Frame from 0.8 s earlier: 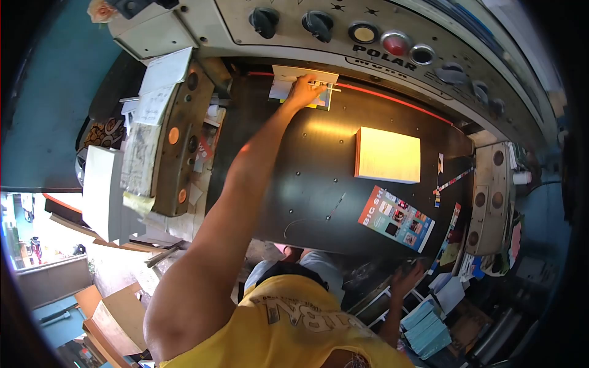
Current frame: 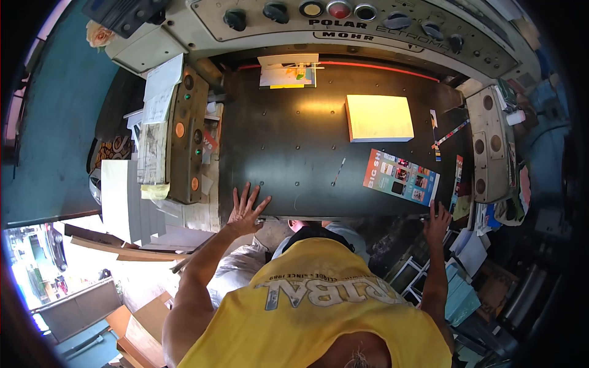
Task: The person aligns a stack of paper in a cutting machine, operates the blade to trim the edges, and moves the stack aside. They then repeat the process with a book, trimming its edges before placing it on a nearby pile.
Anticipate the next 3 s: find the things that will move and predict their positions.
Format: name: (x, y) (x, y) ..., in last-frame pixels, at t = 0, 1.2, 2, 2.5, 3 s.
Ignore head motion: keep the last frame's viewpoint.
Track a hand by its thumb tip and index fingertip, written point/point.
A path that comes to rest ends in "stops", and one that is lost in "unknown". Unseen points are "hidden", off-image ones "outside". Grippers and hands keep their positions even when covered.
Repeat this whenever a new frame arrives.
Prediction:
bunch of white paper strips: hidden (286, 75) (279, 73) (279, 82) (313, 175)
left hand: (261, 227)/(269, 197) (261, 225)/(269, 198) (282, 99)/(271, 84) (275, 98)/(267, 93) (281, 84)/(274, 70)
right hand: (427, 222)/(434, 199) (428, 222)/(434, 201) (304, 84)/(298, 66) (306, 100)/(306, 96) (329, 196)/(330, 193)

